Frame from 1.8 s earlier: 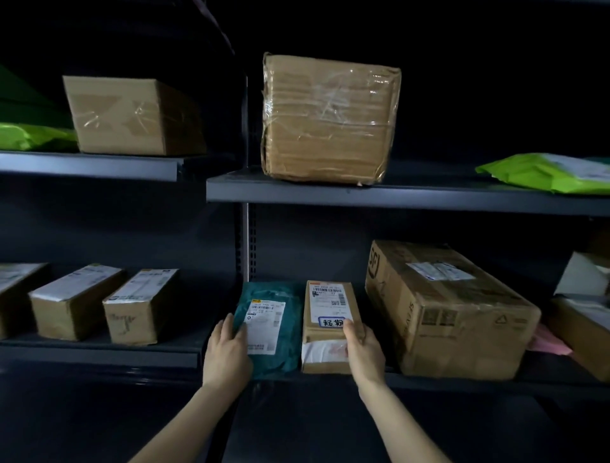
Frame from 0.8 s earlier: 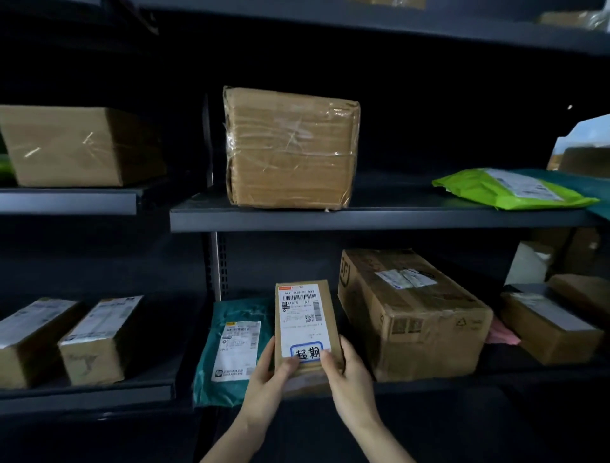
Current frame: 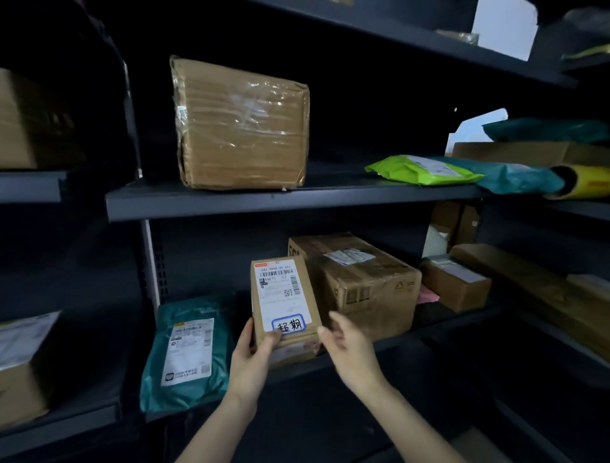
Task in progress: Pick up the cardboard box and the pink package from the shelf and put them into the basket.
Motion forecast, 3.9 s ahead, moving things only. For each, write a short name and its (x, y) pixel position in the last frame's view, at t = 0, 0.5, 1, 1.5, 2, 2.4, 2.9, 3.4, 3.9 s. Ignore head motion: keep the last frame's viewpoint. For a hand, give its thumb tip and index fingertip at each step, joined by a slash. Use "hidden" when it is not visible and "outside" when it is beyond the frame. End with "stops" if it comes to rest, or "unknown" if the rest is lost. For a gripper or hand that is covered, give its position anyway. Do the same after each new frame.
small cardboard box with blue-bordered sticker: (285, 307) (286, 284) (276, 269) (274, 298) (277, 300) (275, 300) (308, 255) (329, 7) outside
pink package with red-bordered sticker: (427, 295) (427, 295) (427, 295) (419, 283) (411, 285) (423, 285) (478, 223) outside hidden
large cardboard box with recycling symbol: (357, 284) (359, 287) (339, 288) (342, 284) stops
left hand: (278, 329)/(256, 313) (285, 301)/(258, 290) (270, 285)/(260, 270) (267, 314)/(268, 306) (269, 316)/(271, 306) (272, 316)/(258, 308) (308, 270)/(269, 278) outside/(270, 55) unknown
right hand: (319, 327)/(326, 308) (396, 277)/(400, 265) (381, 280)/(382, 265) (401, 295)/(407, 278) (404, 299)/(400, 289) (434, 285)/(432, 288) (500, 224)/(492, 238) outside/(522, 19) outside

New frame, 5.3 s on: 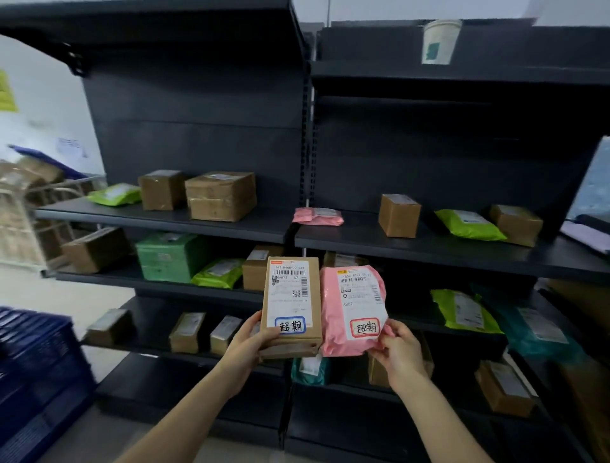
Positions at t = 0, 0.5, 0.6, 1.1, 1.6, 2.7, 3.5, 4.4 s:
small cardboard box with blue-bordered sticker: (291, 305) (132, 310) (94, 311) outside outside outside outside outside
pink package with red-bordered sticker: (354, 309) (204, 300) (171, 299) outside outside outside outside outside
left hand: (281, 331)/(272, 311) (112, 341)/(116, 322) (75, 342)/(77, 324) outside outside outside outside outside
right hand: (379, 334)/(378, 322) (230, 320)/(222, 308) (196, 317)/(188, 306) (28, 308)/(17, 301) outside outside outside outside

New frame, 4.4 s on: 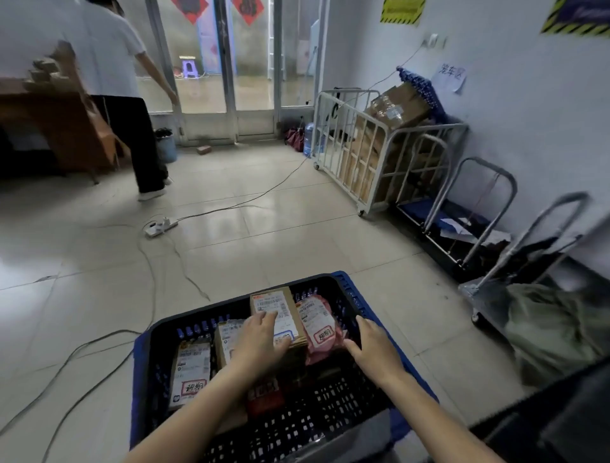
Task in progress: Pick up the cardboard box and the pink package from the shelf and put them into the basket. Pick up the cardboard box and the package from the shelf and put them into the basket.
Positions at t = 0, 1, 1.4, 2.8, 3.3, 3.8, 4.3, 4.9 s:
left hand: (290, 333)/(274, 304) outside unknown
right hand: (343, 335)/(354, 316) outside unknown

